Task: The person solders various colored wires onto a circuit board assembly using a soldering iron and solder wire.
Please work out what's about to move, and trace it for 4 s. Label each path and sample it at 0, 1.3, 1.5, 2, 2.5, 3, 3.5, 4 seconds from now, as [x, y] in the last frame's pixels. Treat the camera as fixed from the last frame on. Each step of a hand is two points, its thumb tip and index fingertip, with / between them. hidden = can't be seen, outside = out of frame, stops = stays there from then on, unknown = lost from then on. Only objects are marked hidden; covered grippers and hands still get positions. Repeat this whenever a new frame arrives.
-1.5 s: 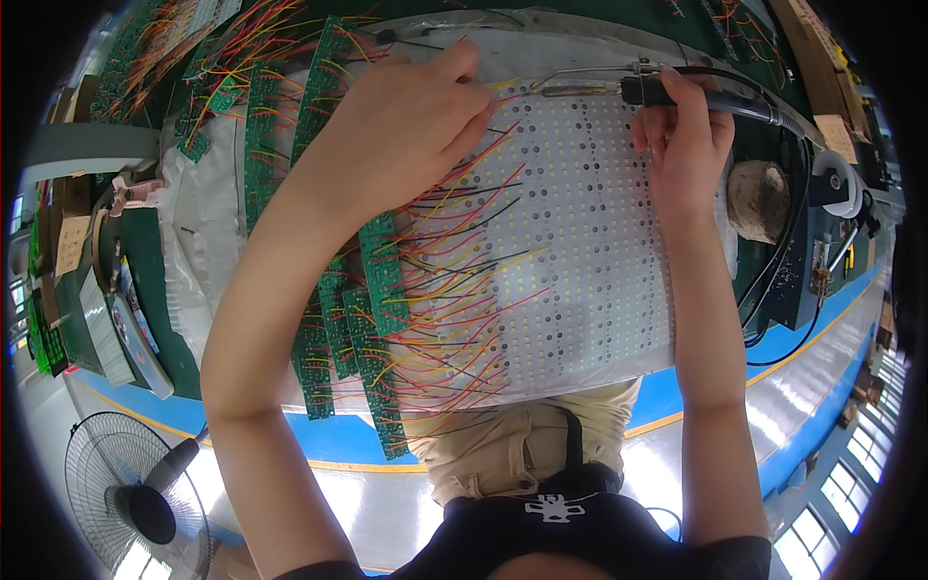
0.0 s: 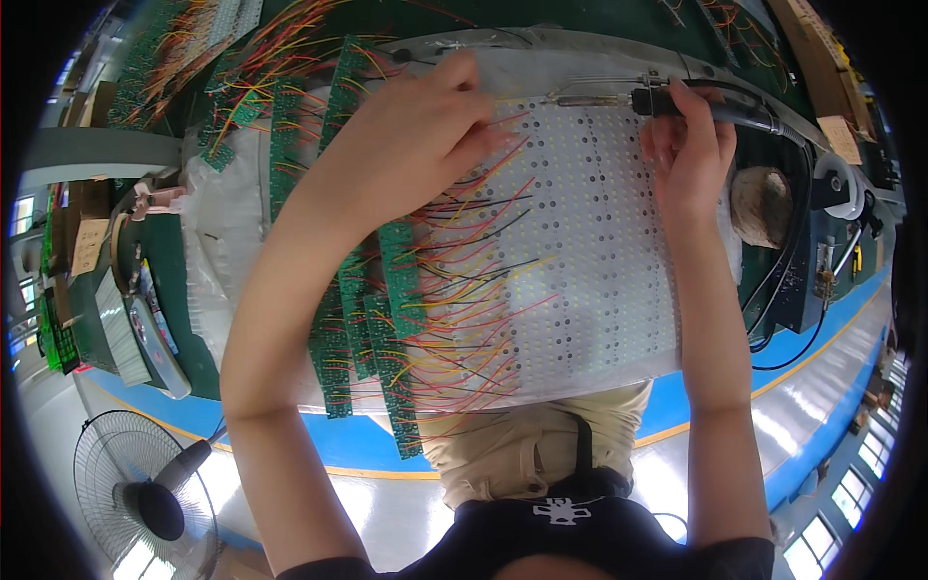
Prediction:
yellow wire: [510, 100] [484, 108] [484, 108] hidden hidden hidden hidden hidden
yellow wire: hidden hidden hidden hidden [501, 196] [511, 128] [517, 120] [518, 121]
left hand: [486, 136]/[475, 123] [387, 172]/[381, 150] [389, 170]/[386, 149] [398, 173]/[414, 163] [436, 190]/[448, 173] [483, 144]/[475, 137] [496, 142]/[484, 138] [502, 144]/[489, 138]

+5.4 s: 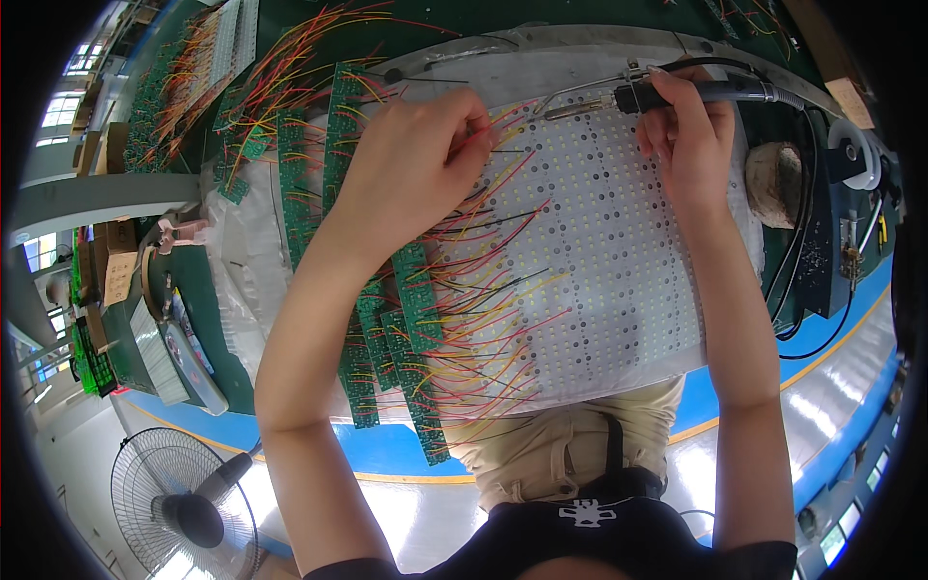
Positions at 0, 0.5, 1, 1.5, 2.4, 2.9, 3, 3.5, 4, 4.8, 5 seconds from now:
green circuit board strip with wires: [410, 261] [410, 261] [410, 261] [410, 261] [410, 261] [410, 261] [410, 261] [410, 261] [410, 261] [402, 235] [408, 233]
red wire: hidden hidden hidden [502, 119] [515, 131] [514, 134] [514, 134] [516, 135] [516, 132] hidden hidden
left hand: [488, 135]/[469, 133] [488, 134]/[470, 133] [487, 135]/[469, 133] [494, 121]/[483, 112] [499, 143]/[484, 142] [495, 146]/[486, 140] [498, 145]/[488, 138] [503, 144]/[488, 142] [504, 144]/[486, 142] [370, 152]/[350, 158] [374, 138]/[363, 146]
right hand: [658, 74]/[657, 89] [656, 74]/[653, 87] [675, 73]/[671, 92] [673, 72]/[673, 91] [667, 75]/[671, 95] [662, 77]/[660, 91] [663, 77]/[661, 92] [665, 78]/[659, 90] [678, 77]/[678, 96] [659, 67]/[659, 87] [656, 67]/[655, 87]

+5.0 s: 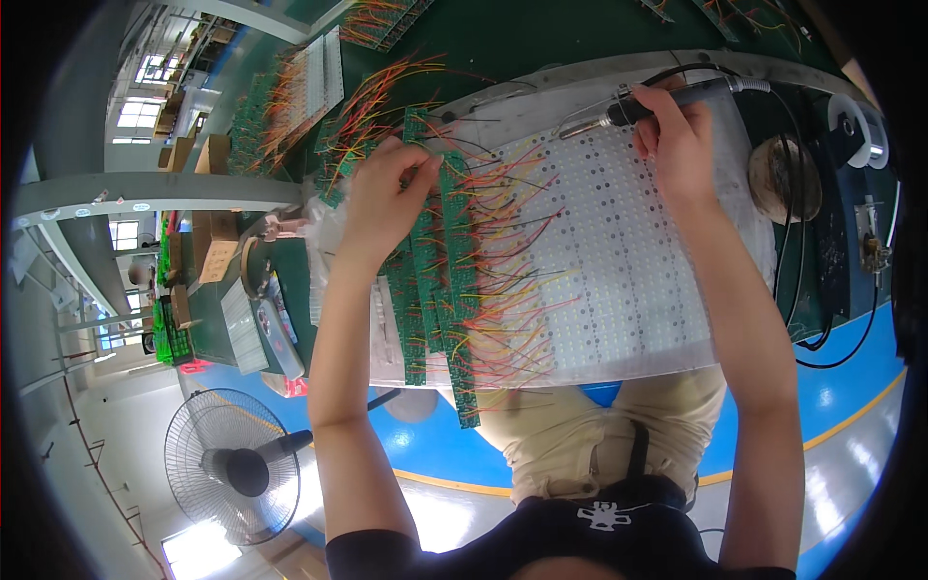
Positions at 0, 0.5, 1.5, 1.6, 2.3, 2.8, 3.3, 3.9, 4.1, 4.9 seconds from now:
green circuit board strip with wires: [457, 233] [458, 237] [436, 218] [423, 210] [434, 217] hidden hidden hidden hidden hidden
left hand: [435, 165]/[428, 170] [434, 194]/[425, 198] [417, 187]/[415, 184] [407, 176]/[404, 175] [455, 218]/[451, 197] [486, 192]/[487, 181] [507, 194]/[508, 185] [516, 171]/[512, 168] stops

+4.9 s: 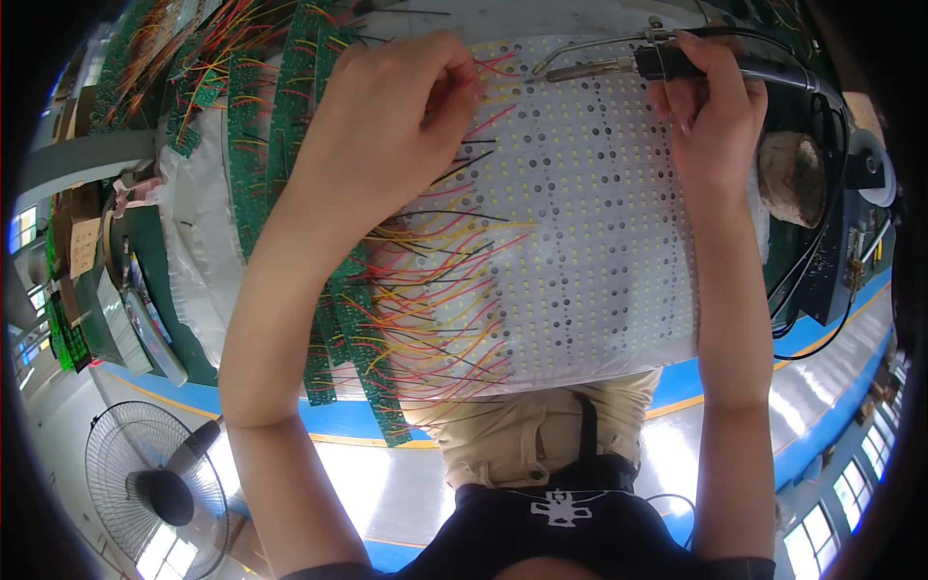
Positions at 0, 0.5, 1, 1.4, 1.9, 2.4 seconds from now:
soldering iron with solder feeder: [677, 62] [677, 63] [689, 63] [695, 60] stops
red wire: [494, 61] [494, 61] [494, 61] [502, 71] [507, 84] [507, 94]

